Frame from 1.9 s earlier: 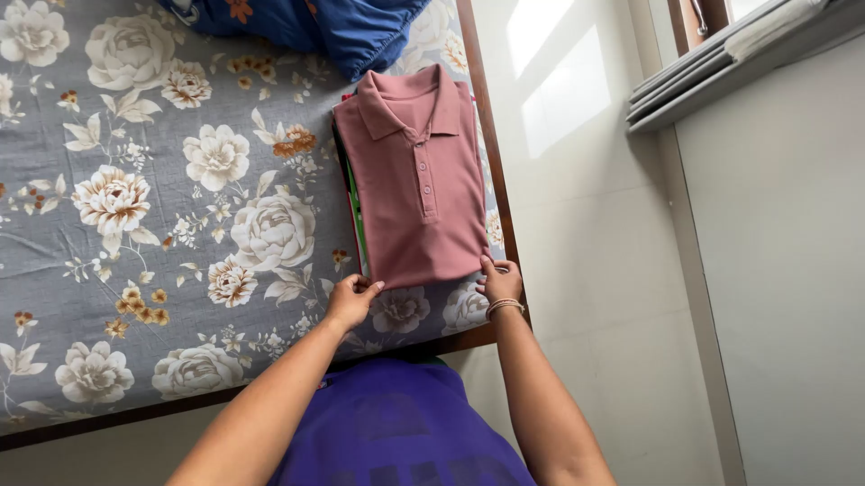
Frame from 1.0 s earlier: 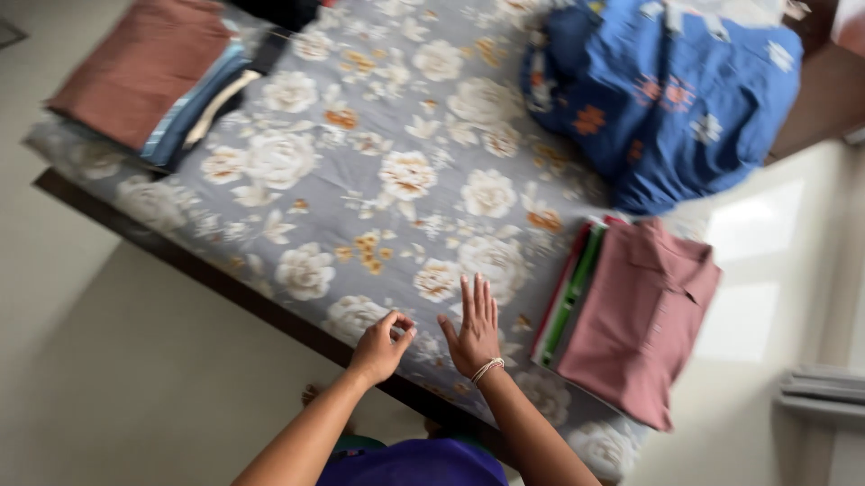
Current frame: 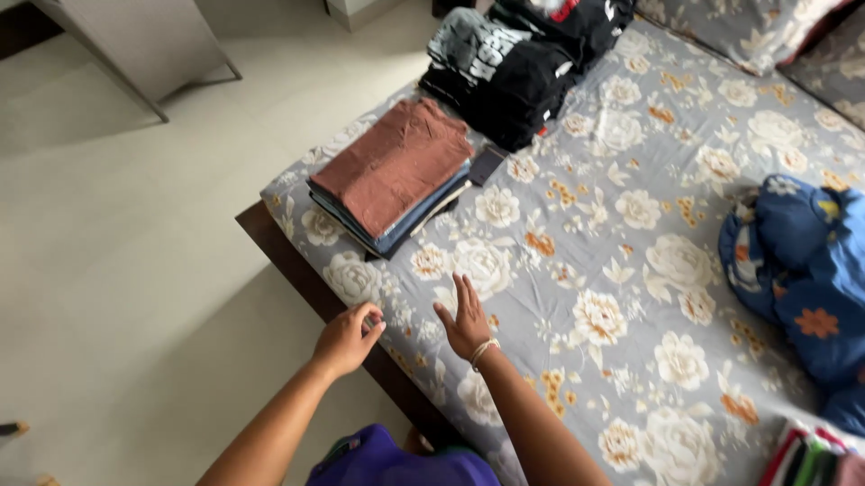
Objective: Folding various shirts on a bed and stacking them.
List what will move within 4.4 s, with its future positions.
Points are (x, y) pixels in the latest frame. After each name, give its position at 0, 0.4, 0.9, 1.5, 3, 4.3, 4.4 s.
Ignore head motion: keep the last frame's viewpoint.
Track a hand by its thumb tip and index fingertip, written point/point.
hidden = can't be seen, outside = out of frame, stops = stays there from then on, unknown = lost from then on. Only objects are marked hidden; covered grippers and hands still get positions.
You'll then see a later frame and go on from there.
brown button-up shirt: (392, 165) (392, 165) (398, 183) (395, 177) (648, 379) (670, 455) (676, 457)
left hand: (385, 330)/(378, 322) (372, 278)/(369, 266) (365, 247)/(380, 226) (365, 238)/(376, 227) (673, 317)/(681, 326) (577, 414)/(571, 409) (593, 420)/(587, 416)
right hand: (437, 311)/(457, 278) (443, 290)/(459, 263) (424, 254)/(439, 236) (411, 247)/(424, 238) (623, 459)/(594, 418) outside outside

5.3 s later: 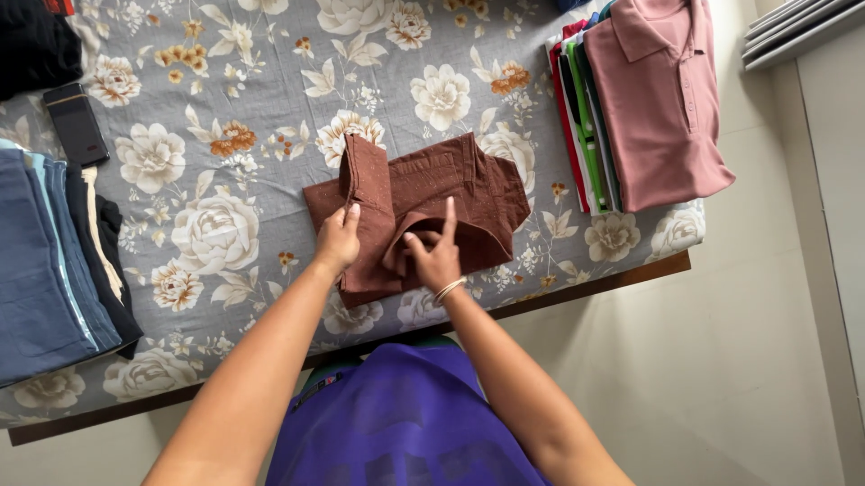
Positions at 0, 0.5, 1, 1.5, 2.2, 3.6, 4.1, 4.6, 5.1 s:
brown button-up shirt: (416, 216) (338, 238) (320, 245) (318, 244) (308, 279) (299, 288) (311, 261) (322, 277) (333, 268)
left hand: (356, 205)/(357, 212) (180, 262)/(197, 263) (166, 309)/(153, 294) (210, 289)/(218, 280) (209, 398)/(222, 383) (155, 374)/(155, 363) (175, 378)/(177, 373) (194, 387)/(202, 377) (232, 315)/(223, 299)
right hand: (404, 237)/(447, 199) (458, 221)/(482, 211) (451, 241)/(473, 230) (448, 241)/(447, 236) (475, 293)/(493, 252) (480, 302)/(474, 294) (491, 288)/(490, 285) (474, 318)/(481, 318) (448, 234)/(465, 222)

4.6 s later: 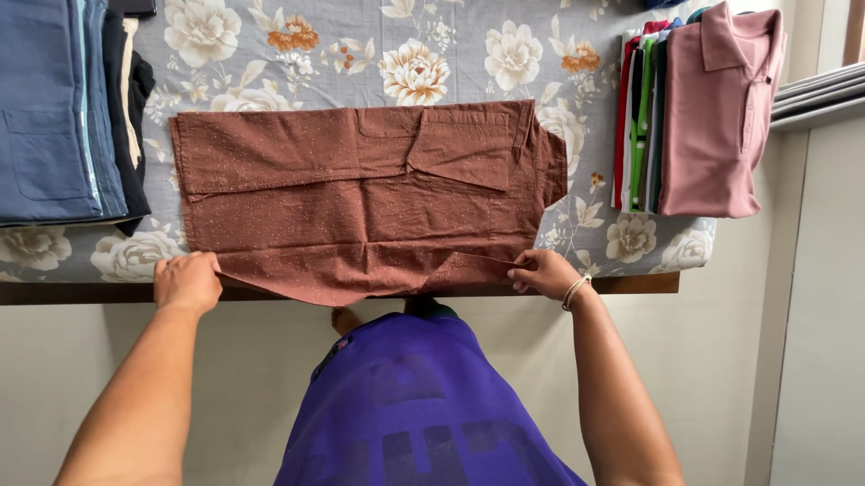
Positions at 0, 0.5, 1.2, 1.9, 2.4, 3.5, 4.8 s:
brown button-up shirt: (368, 200) (376, 196) (382, 154) (380, 188) (379, 195) (384, 173) (380, 182)
left hand: (208, 280)/(216, 273) (263, 218)/(255, 200) (241, 101)/(241, 91) (241, 199)/(234, 164) (206, 153)/(184, 155) (410, 179)/(422, 181) (419, 199)/(428, 177)
right hand: (511, 274)/(516, 277) (498, 191)/(515, 184) (514, 33)/(515, 24) (508, 165)/(506, 159) (508, 179)/(497, 155) (504, 199)/(490, 183) (480, 206)/(482, 171)

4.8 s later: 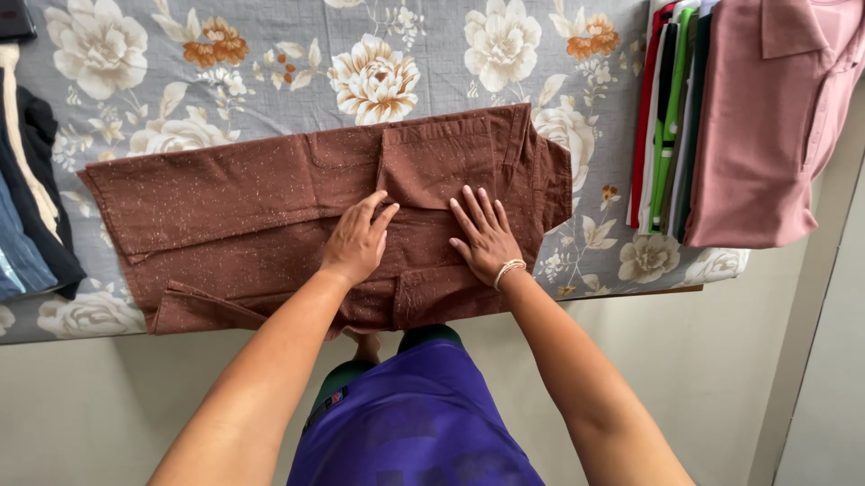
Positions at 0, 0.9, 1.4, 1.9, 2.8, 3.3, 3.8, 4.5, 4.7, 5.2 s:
brown button-up shirt: (331, 219) (333, 233) (309, 237) (313, 214) (335, 208) (337, 204) (320, 207) (314, 217) (313, 221) (427, 222)
left hand: (382, 230)/(391, 204) (254, 338)/(259, 323) (178, 275)/(181, 274) (145, 256)/(140, 211) (407, 246)/(435, 215) (352, 279)/(347, 227) (142, 257)/(90, 245) (136, 234)/(115, 226) (153, 238)/(154, 230) (407, 190)/(393, 180)
right hand: (452, 240)/(453, 198) (491, 319)/(476, 303) (526, 218)/(510, 220) (491, 168)/(482, 157) (500, 255)/(474, 219) (454, 227)/(465, 185) (364, 242)/(376, 188) (281, 284)/(298, 230) (281, 277)/(301, 224) (404, 262)/(411, 187)

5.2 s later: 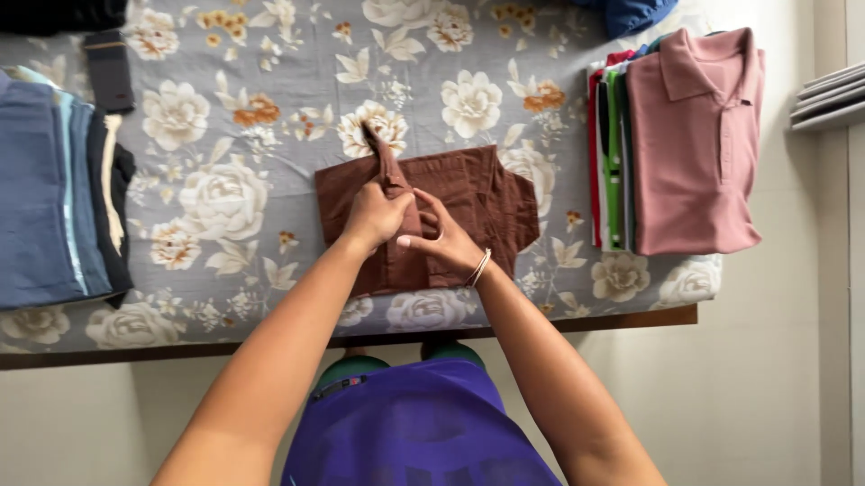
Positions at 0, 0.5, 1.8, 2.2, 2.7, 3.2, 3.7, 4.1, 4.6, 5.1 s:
brown button-up shirt: (426, 220) (421, 218) (440, 212) (451, 228) (548, 234) (716, 112) (689, 137) (674, 133) (669, 145) (674, 125)
left hand: (409, 195)/(400, 190) (377, 232)/(354, 217) (394, 196)/(384, 175) (525, 385)/(532, 346) (526, 333)/(515, 295) (733, 257)/(724, 227) (685, 232)/(680, 236) (675, 250)/(663, 253) (665, 247)/(651, 254) (633, 248)/(621, 243)
right hand: (403, 244)/(412, 192) (473, 227)/(507, 202) (469, 215)/(479, 204) (509, 207)/(483, 194) (633, 232)/(600, 200) (795, 244)/(753, 208) (799, 227)/(782, 216) (761, 234)/(745, 230) (759, 239)/(768, 245) (722, 224)/(784, 194)

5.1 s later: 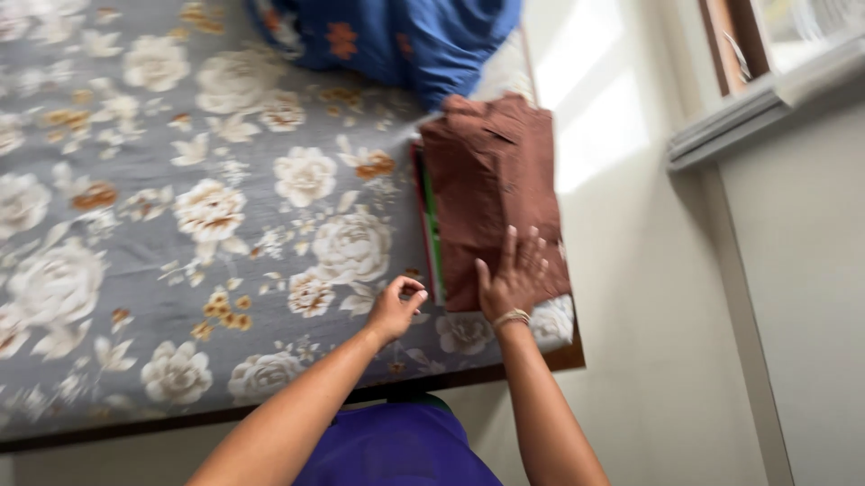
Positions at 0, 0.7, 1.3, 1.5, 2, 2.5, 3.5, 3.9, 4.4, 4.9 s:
blue button-up shirt: outside outside outside outside outside outside outside outside (230, 283) (290, 269)
left hand: (423, 292)/(418, 288) (14, 432)/(17, 420) outside outside outside outside outside outside outside (154, 291)/(144, 278)
right hand: (479, 259)/(515, 227) (40, 405)/(29, 350) outside outside outside outside outside (49, 328)/(105, 309) (250, 344)/(264, 322) (352, 287)/(386, 265)

